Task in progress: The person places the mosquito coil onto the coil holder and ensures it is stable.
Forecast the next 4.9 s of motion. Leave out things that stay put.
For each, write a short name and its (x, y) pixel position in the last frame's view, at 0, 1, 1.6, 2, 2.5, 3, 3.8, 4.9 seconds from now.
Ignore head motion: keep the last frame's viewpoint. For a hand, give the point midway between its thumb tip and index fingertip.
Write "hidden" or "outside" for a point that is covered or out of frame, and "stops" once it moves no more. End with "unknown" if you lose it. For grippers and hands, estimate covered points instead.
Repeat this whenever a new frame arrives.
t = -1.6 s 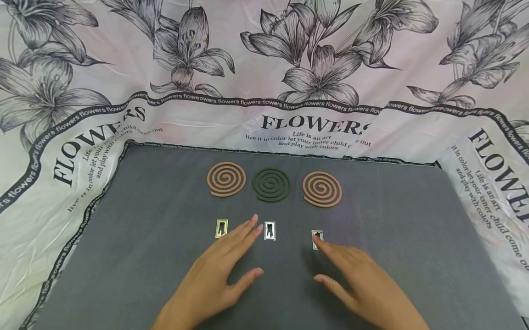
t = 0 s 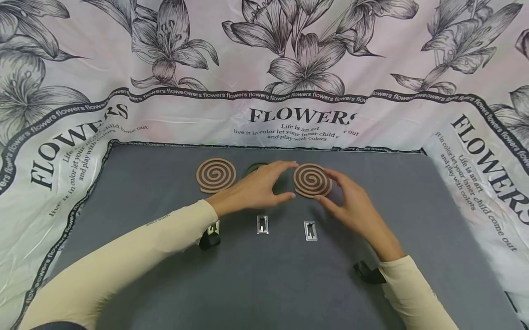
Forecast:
tan spiral mosquito coil: (312, 181) (312, 181) (313, 181) (313, 181) (316, 181) (316, 186) (315, 198) (316, 214)
left hand: (300, 179) (305, 180) (310, 180) (313, 179) (316, 179) (315, 184) (311, 197) (312, 213)

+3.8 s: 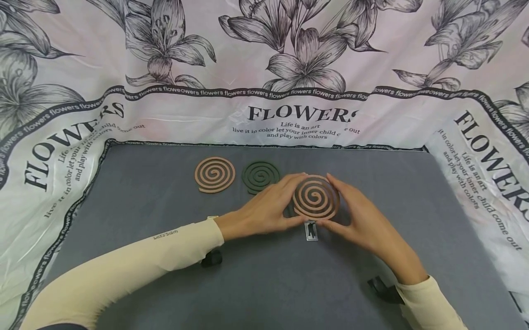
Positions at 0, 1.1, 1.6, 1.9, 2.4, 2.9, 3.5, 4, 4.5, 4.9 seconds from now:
tan spiral mosquito coil: (316, 198) (317, 214) (316, 219) (315, 222) stops
left hand: (311, 197) (313, 213) (313, 219) (312, 221) stops
right hand: (327, 199) (329, 217) (328, 222) (327, 224) stops

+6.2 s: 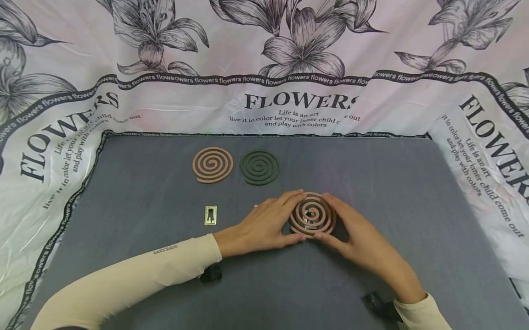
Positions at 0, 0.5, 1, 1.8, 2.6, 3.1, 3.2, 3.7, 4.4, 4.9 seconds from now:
left hand: (309, 215) (310, 214) (310, 214) (288, 251) (303, 247) stops
right hand: (325, 214) (334, 208) (328, 213) stops

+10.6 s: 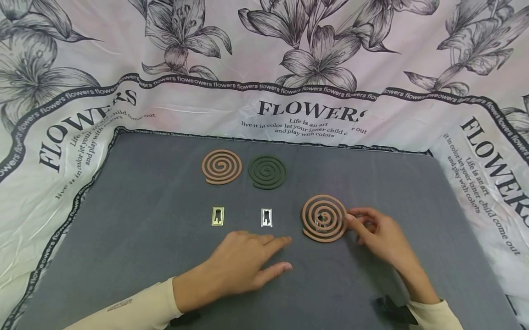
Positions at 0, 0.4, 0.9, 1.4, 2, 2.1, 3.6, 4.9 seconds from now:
left hand: (294, 251) (276, 227) (263, 202) (260, 182) (263, 176) (263, 176) (267, 170) (263, 173)
right hand: (350, 213) (350, 207) (327, 190) (305, 171) (283, 175) (282, 176) (278, 170) (282, 176)

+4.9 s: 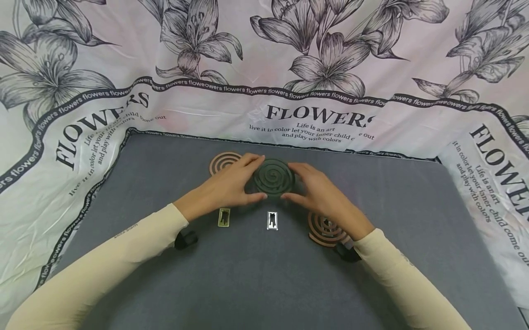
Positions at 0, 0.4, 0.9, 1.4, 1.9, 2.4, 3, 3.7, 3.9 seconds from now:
green spiral mosquito coil: (274, 178) (274, 183) (274, 197) (275, 206) (274, 211) (272, 215) stops
left hand: (271, 175) (269, 183) (269, 197) (271, 206) (271, 212) (270, 215) unknown
right hand: (289, 179) (291, 187) (291, 200) (292, 210) (291, 216) (289, 219) stops

